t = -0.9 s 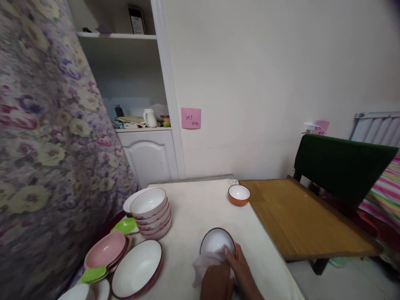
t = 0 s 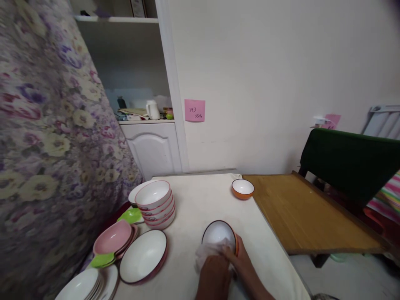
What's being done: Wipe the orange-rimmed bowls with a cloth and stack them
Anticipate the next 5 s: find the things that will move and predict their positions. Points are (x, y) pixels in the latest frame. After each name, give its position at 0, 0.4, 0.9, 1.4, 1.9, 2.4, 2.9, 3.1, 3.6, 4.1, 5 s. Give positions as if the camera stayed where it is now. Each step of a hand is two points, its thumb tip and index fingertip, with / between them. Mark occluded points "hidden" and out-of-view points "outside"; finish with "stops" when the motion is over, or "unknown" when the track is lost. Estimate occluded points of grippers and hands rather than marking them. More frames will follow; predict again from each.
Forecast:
orange bowl with white interior: (219, 239) (219, 246) (220, 247) (220, 246) (219, 240) (222, 240) (221, 242) (218, 244) (219, 240) (219, 240) (220, 244)
white wiping cloth: (209, 253) (206, 251) (208, 252) (212, 249) (214, 242) (217, 239) (215, 242) (218, 258) (214, 254) (217, 256) (217, 259)
left hand: (227, 272)/(231, 267) (221, 276)/(227, 268) (223, 277)/(230, 269) (223, 277)/(229, 271) (231, 277)/(227, 251) (232, 275)/(228, 248) (230, 279)/(226, 248) (233, 285)/(239, 269) (229, 272)/(232, 272) (230, 266)/(234, 266) (230, 277)/(236, 278)
right hand: (226, 243)/(229, 232) (225, 243)/(226, 232) (227, 241)/(226, 236) (228, 238)/(226, 234) (230, 235)/(226, 236) (233, 233)/(228, 240) (232, 236)/(227, 240) (231, 236)/(226, 240) (226, 240)/(227, 234) (229, 239)/(227, 233) (226, 244)/(227, 234)

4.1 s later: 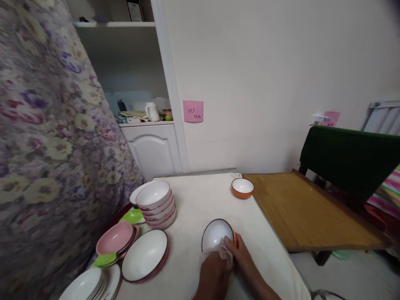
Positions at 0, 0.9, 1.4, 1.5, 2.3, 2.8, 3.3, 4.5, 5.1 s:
orange bowl with white interior: (219, 238) (220, 242) (220, 240) (222, 239) (218, 241) (221, 241) (229, 232) (220, 247) (219, 252)
white wiping cloth: (217, 254) (217, 256) (218, 255) (220, 254) (217, 254) (218, 255) (231, 247) (216, 253) (213, 257)
left hand: (229, 263)/(234, 263) (229, 274)/(236, 275) (228, 272)/(234, 272) (231, 270)/(236, 266) (227, 272)/(233, 276) (230, 269)/(235, 274) (222, 255)/(229, 254) (210, 249)/(206, 242) (207, 249)/(203, 239)
right hand: (228, 237)/(227, 232) (226, 242)/(227, 233) (227, 240)/(228, 233) (231, 239)/(230, 233) (226, 239)/(225, 235) (228, 239)/(229, 232) (242, 233)/(236, 232) (226, 258)/(230, 234) (227, 259)/(228, 236)

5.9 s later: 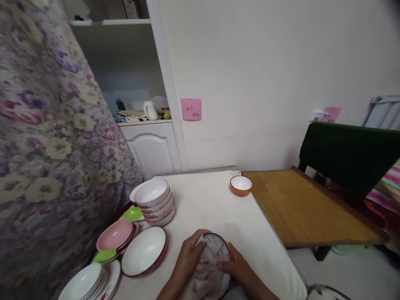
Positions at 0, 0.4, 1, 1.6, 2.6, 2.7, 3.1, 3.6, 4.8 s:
orange bowl with white interior: (214, 260) (217, 256) (219, 244) (220, 242) (221, 235) (220, 235) (219, 234) (219, 235) (221, 239)
white wiping cloth: (206, 268) (210, 252) (212, 250) (212, 254) (213, 245) (212, 242) (214, 245) (213, 246) hidden
left hand: (206, 242)/(210, 233) (203, 250)/(206, 232) (231, 282)/(237, 262) (237, 270)/(237, 255) (234, 261)/(238, 259) (231, 265)/(236, 263) (232, 260)/(233, 254) (231, 262)/(233, 253) unknown
right hand: (219, 264)/(216, 245) (222, 245)/(219, 239) (230, 237)/(224, 235) (228, 239)/(229, 230) (229, 234)/(229, 225) (228, 231)/(227, 227) (228, 235)/(227, 226) (227, 235)/(228, 225) (223, 237)/(226, 226)

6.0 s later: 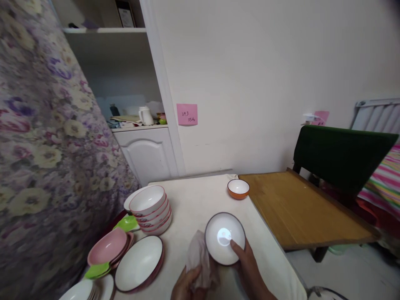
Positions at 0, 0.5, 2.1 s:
orange bowl with white interior: (225, 238) (212, 265) (214, 259)
white wiping cloth: (199, 261) (198, 241) (195, 242)
left hand: (201, 263)/(204, 251) (202, 254)/(198, 241) (203, 254)/(196, 242)
right hand: (235, 241)/(236, 227) (226, 273)/(217, 251) (228, 277)/(220, 241)

